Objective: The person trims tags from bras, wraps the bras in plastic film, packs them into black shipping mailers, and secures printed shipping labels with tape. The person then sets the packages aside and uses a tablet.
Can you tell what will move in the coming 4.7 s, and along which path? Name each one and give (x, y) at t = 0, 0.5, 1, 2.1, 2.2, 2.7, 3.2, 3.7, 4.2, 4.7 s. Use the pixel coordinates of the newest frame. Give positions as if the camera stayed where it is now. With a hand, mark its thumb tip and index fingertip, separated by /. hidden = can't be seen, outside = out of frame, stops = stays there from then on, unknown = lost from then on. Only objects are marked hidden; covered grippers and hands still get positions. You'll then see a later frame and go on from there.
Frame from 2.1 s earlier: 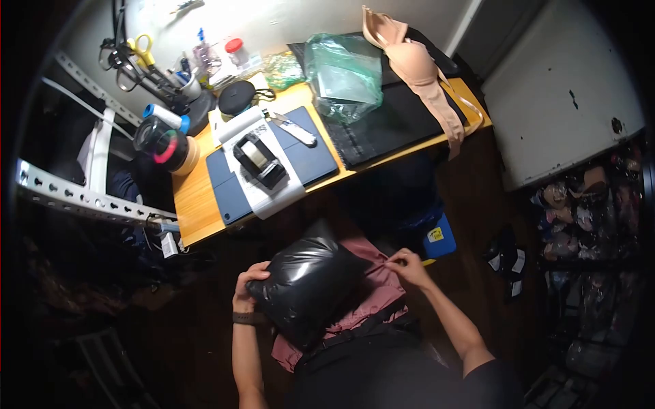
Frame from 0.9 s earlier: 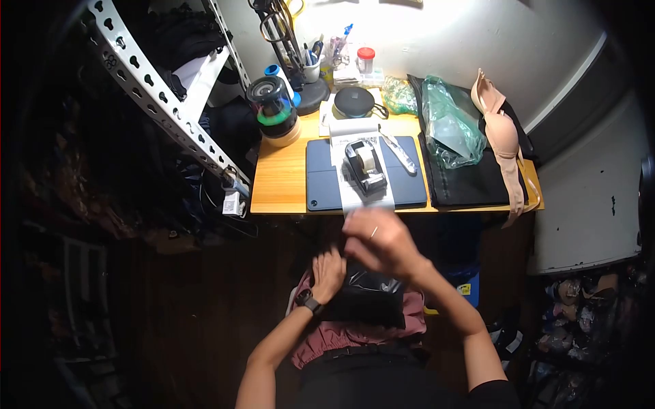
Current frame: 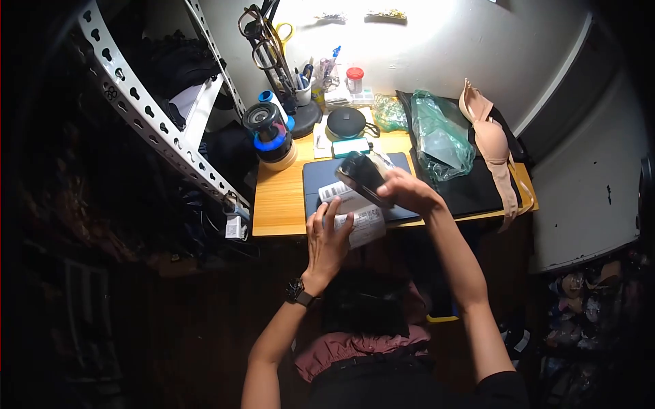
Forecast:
black plastic shipping mailer: (365, 304) (365, 304) (365, 304) (365, 304) (365, 304) (362, 300) (364, 302) (384, 294) hidden hidden
single printed shipping label: (364, 227) (365, 230) (359, 224) (354, 301) (353, 300) (351, 299) (358, 300) (387, 291) hidden hidden
strip of printed shipping labels: (342, 194) (350, 192) (355, 196) (357, 203) stops
left hand: (347, 230)/(353, 217) (355, 233)/(355, 226) (352, 233)/(351, 218) (340, 317)/(347, 318) (339, 314)/(347, 316) (294, 310)/(297, 313) (364, 315)/(356, 277) (343, 306)/(324, 275) (370, 315)/(366, 295) (369, 321)/(362, 303)
right hand: (380, 189)/(370, 192) (368, 204)/(368, 167) (370, 233)/(363, 220) (351, 276)/(356, 274) (353, 275)/(361, 270) (331, 305)/(347, 271) (366, 325)/(373, 279) (407, 309)/(415, 277) (565, 302)/(585, 301) (490, 153)/(514, 133)

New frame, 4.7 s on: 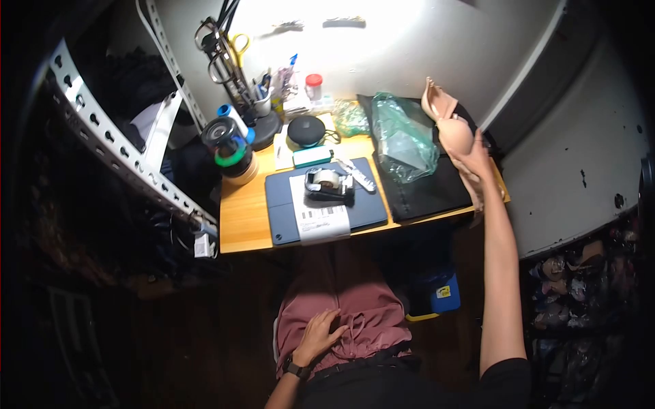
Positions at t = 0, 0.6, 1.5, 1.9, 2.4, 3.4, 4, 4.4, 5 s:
beige bra: (453, 131) (456, 128) (344, 294) (335, 292) (346, 299) (318, 308) (322, 310) (320, 311) (337, 307)
metal thread snips: (356, 174) (356, 174) (356, 174) (400, 211) (387, 279) (320, 290) (319, 289) (318, 298) (393, 273)
left hand: (346, 328)/(337, 311) (367, 311)/(362, 294) (345, 305)/(342, 287) (353, 313)/(351, 304) (276, 288)/(284, 268) (287, 294)/(285, 284) (300, 301)/(303, 298) (298, 308)/(300, 289) (307, 290)/(291, 271)
right hand: (456, 150)/(479, 128) (463, 134)/(467, 118) (368, 192)/(356, 171) (379, 232)/(386, 211) (385, 305)/(373, 288) (319, 301)/(320, 276) (326, 297)/(323, 281) (324, 310)/(323, 292) (383, 271)/(388, 272)

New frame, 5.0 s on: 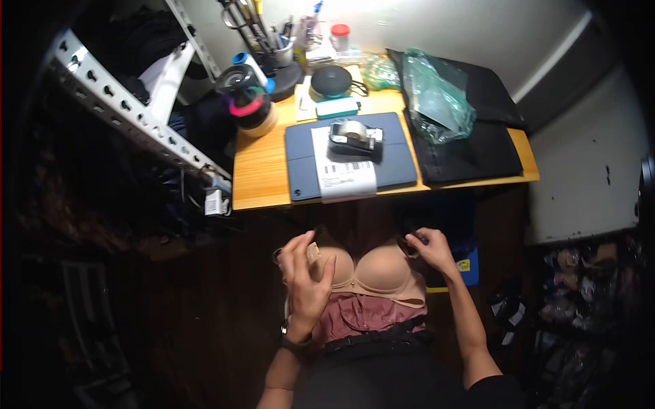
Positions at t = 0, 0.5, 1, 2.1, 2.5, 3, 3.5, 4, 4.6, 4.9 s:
beige bra: (357, 274) (363, 274) (359, 267) (371, 265) (371, 267) (366, 265) (365, 268) (362, 263) stops
metal thread snips: (418, 240) (449, 284) (428, 230) (431, 256) (432, 257) (411, 265) (412, 269) (408, 274) (408, 273) (402, 272)
left hand: (326, 254)/(310, 231) (371, 233)/(382, 241) (390, 257)/(377, 245) (382, 273)/(382, 267) (384, 273)/(386, 261) (379, 271)/(377, 251) (359, 268)/(369, 262) (377, 281)/(375, 272) (375, 277)/(377, 268) (382, 283)/(381, 271)
right hand: (407, 238)/(411, 238) (440, 299)/(439, 302) (414, 236)/(408, 228) (410, 259)/(400, 263) (414, 265)/(408, 256) (403, 276)/(410, 253) (407, 283)/(394, 270) (403, 285)/(408, 258) stops

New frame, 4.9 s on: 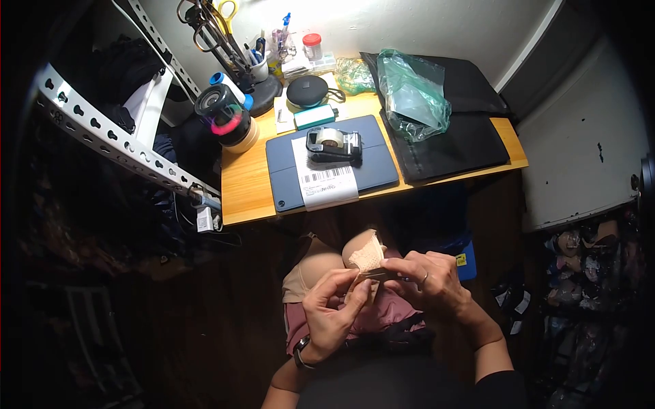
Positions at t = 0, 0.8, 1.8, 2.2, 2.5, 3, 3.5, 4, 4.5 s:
beige bra: (341, 266) (342, 264) (344, 265) (344, 263) (347, 264) (346, 265) (350, 263) (343, 295) (353, 288)
metal thread snips: (382, 273) (380, 273) (414, 258) (376, 257) (402, 248) (405, 248) (478, 237) (520, 227) (490, 217)
left hand: (365, 284)/(362, 273) (365, 288)/(360, 276) (364, 275)/(361, 256) (363, 276)/(360, 255) (364, 275)/(363, 251) (363, 273)/(363, 255) (375, 285)/(345, 243) (243, 302)/(254, 291) (232, 297)/(234, 298)
right hand: (385, 285)/(386, 262) (381, 284)/(382, 262) (383, 267)/(381, 252) (377, 269)/(381, 245) (402, 255)/(399, 239) (405, 263)/(402, 251) (447, 226)/(447, 205) (512, 217)/(509, 223) (478, 218)/(476, 221)

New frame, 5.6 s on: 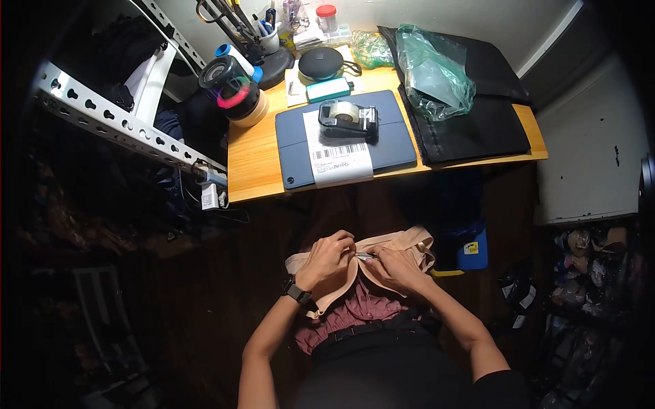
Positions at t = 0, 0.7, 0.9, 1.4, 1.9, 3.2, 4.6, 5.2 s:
beige bra: (359, 266) (358, 268) (355, 268) (346, 269) (352, 266) (379, 259) (355, 262) (303, 255)
metal thread snips: (367, 256) (392, 255) (416, 242) (489, 227) (505, 221) (521, 223) (446, 148) (395, 95)
left hand: (351, 253)/(351, 250) (268, 255)/(267, 247) (293, 263)/(292, 261) (310, 275)/(307, 273) (306, 275)/(306, 271) (383, 233)/(378, 219) (311, 266)/(305, 247) (228, 284)/(242, 249)
right hand: (370, 261)/(371, 253) (400, 263)/(393, 247) (419, 248)/(411, 233) (479, 215)/(477, 212) (495, 211)/(493, 210) (510, 213)/(516, 203) (448, 157)/(453, 127) (324, 263)/(298, 240)

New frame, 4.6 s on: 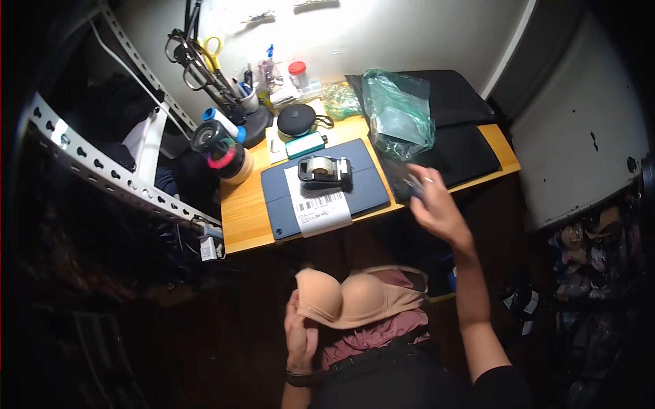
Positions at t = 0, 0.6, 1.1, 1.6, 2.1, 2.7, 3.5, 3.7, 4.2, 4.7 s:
beige bra: (343, 298) (294, 292) (329, 305) (367, 291) (373, 291) stops
metal thread snips: (411, 185) (361, 145) stops
clear plastic film bag: hidden hidden hidden hidden (405, 109) (415, 78) (429, 125) (426, 170) (401, 237) (386, 266)
green translucent plastic bag: (398, 113) (398, 113) (398, 113) (398, 113) (400, 107) (408, 95) (394, 102) stops
left hand: (305, 305)/(298, 289) (232, 323)/(242, 292) (283, 316)/(278, 301) (326, 294)/(311, 279) (386, 238)/(382, 220) (420, 109)/(379, 89) (348, 106)/(356, 103) (276, 83)/(277, 68) (351, 268)/(358, 257) (316, 253)/(351, 262)
right hand: (413, 193)/(414, 167) (312, 298)/(289, 282) (340, 317)/(349, 302) (393, 137)/(388, 124) (399, 118)/(396, 118) (432, 27)/(437, 33) (483, 82)/(481, 111) (457, 115)/(460, 147) (438, 226)/(441, 209) (440, 244)/(453, 248)

